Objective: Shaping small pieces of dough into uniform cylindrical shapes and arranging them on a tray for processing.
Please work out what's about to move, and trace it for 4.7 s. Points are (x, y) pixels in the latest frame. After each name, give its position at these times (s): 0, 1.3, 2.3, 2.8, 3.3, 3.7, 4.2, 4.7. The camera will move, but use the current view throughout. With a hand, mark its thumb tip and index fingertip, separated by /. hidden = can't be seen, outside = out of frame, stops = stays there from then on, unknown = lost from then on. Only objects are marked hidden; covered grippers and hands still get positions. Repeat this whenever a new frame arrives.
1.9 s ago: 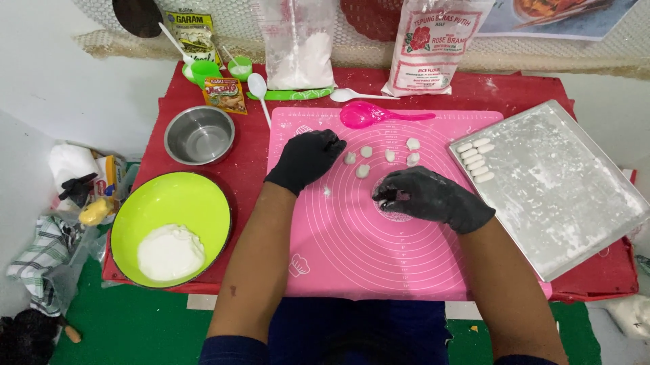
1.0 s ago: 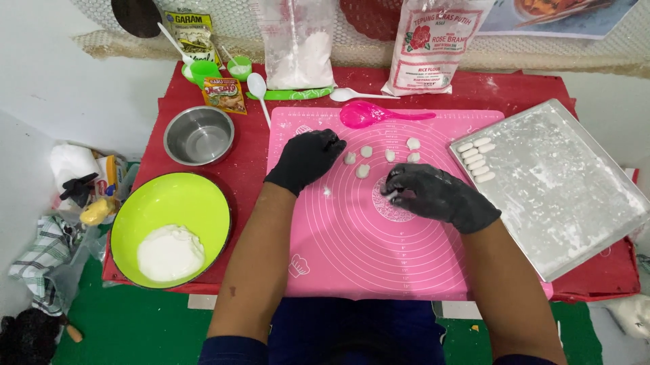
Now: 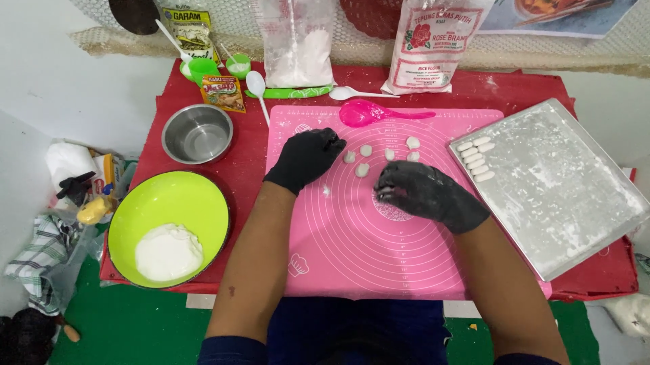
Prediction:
small white dough piece: (384, 194) (400, 204) (374, 197) (378, 188) (373, 179) (371, 177) (372, 182) (371, 185)
left hand: (340, 143)/(332, 145) (341, 144)/(333, 146) (340, 144)/(333, 145) (355, 141)/(354, 141) (367, 177)/(371, 168) (365, 179)/(369, 172) (370, 185)/(374, 177) (374, 192)/(376, 183)
right hand: (376, 203)/(377, 194) (393, 212)/(396, 205) (371, 206)/(367, 197) (377, 191)/(377, 184) (372, 190)/(371, 172) (369, 182)/(364, 168) (369, 185)/(366, 172) (365, 192)/(366, 174)

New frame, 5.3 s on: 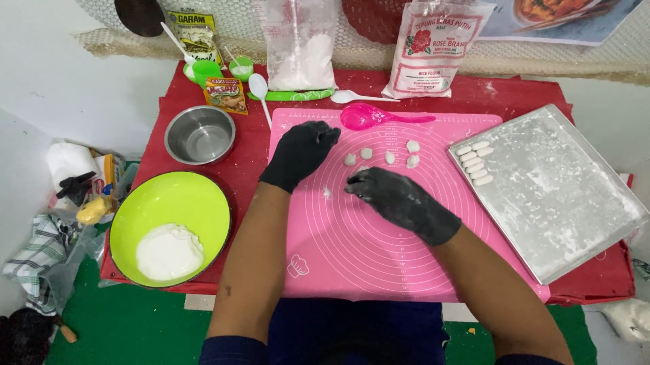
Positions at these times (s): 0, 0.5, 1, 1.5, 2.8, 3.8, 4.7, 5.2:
small white dough piece: (354, 190) (346, 217) (356, 220) (359, 201) (362, 201) (360, 207) (360, 207) (359, 200)
left hand: (338, 133)/(329, 138) (335, 142)/(324, 149) (336, 143)/(324, 148) (336, 143)/(325, 149) (337, 129)/(322, 139) (333, 129)/(329, 135) (323, 140)/(329, 126) (337, 128)/(327, 136)
right hand: (359, 195)/(349, 187) (340, 224)/(338, 217) (348, 232)/(347, 223) (358, 207)/(353, 199) (361, 210)/(357, 201) (357, 219)/(356, 207) (358, 217)/(353, 207) (364, 206)/(351, 203)

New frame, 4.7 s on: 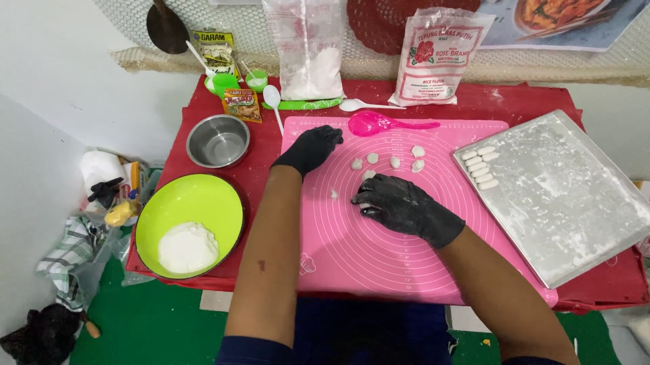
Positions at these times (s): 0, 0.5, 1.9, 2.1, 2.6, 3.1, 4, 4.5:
small white dough piece: (364, 206) (362, 199) (366, 193) (367, 194) (378, 199) (394, 181) (396, 207) (399, 203)
left hand: (332, 145)/(338, 132) (344, 133)/(335, 141) stops
right hand: (362, 216)/(358, 206) (368, 205)/(355, 202) (366, 199)/(363, 194) (370, 199)/(363, 193) (372, 212)/(369, 204) (386, 191)/(387, 177) (384, 217)/(384, 204) (390, 211)/(398, 198)

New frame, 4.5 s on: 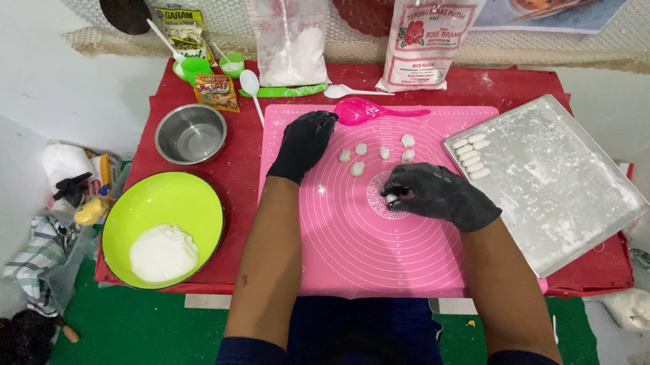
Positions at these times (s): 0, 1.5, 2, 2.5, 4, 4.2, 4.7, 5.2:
floured metal tray: (545, 179) (545, 179) (545, 179) (545, 179) (545, 179) (545, 179) (545, 180) (531, 141)
right hand: (382, 208)/(390, 193) (378, 218)/(370, 206) (385, 254)/(383, 200) (366, 234)/(371, 182) (375, 256)/(376, 198) (357, 226)/(357, 175) (500, 233)/(495, 216) (511, 193)/(500, 181)

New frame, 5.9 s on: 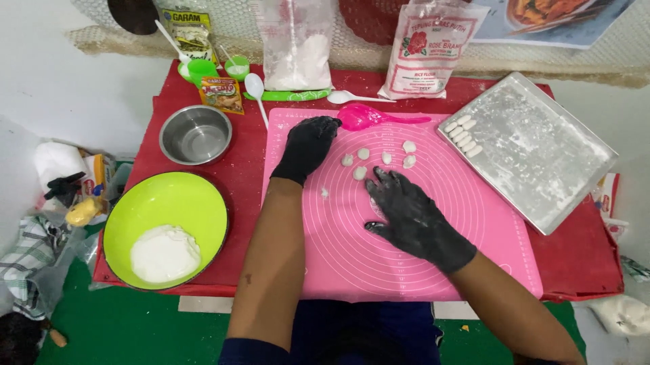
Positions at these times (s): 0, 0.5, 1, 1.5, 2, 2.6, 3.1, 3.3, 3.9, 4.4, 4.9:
small white dough piece: (375, 203) (388, 219) (377, 200) (389, 216) (376, 199) (381, 212) (436, 183) (495, 108) (481, 124) (476, 128) (475, 129)
right hand: (364, 224)/(363, 183) (389, 274)/(387, 221) (364, 230)/(363, 178) (392, 270)/(391, 212) (362, 228)/(363, 174) (403, 232)/(374, 219) (425, 194)/(431, 173) (488, 108)/(497, 103) (487, 125)/(486, 116) (487, 126)/(485, 119) (482, 127)/(483, 121)

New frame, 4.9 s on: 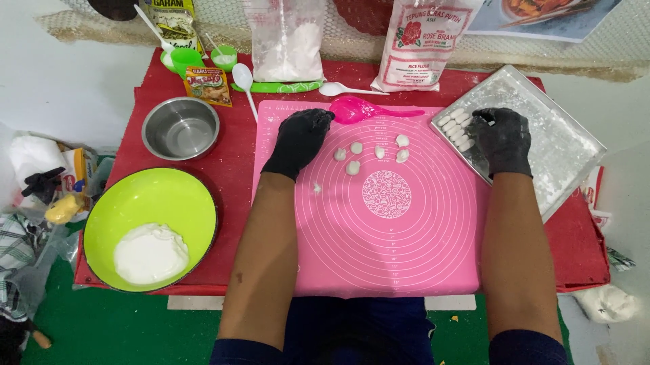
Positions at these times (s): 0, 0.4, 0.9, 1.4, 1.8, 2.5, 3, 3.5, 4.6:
small white dough piece: (380, 152) (380, 152) (380, 152) (380, 152) (380, 152) (377, 148) (370, 174) (373, 186) hidden
right hand: (475, 120)/(475, 114) (476, 121)/(477, 115) (477, 122)/(477, 114) (477, 125)/(477, 117) (380, 163)/(376, 153) (380, 154)/(377, 151) (370, 181)/(372, 180) (369, 191)/(371, 187) (375, 154)/(370, 146)

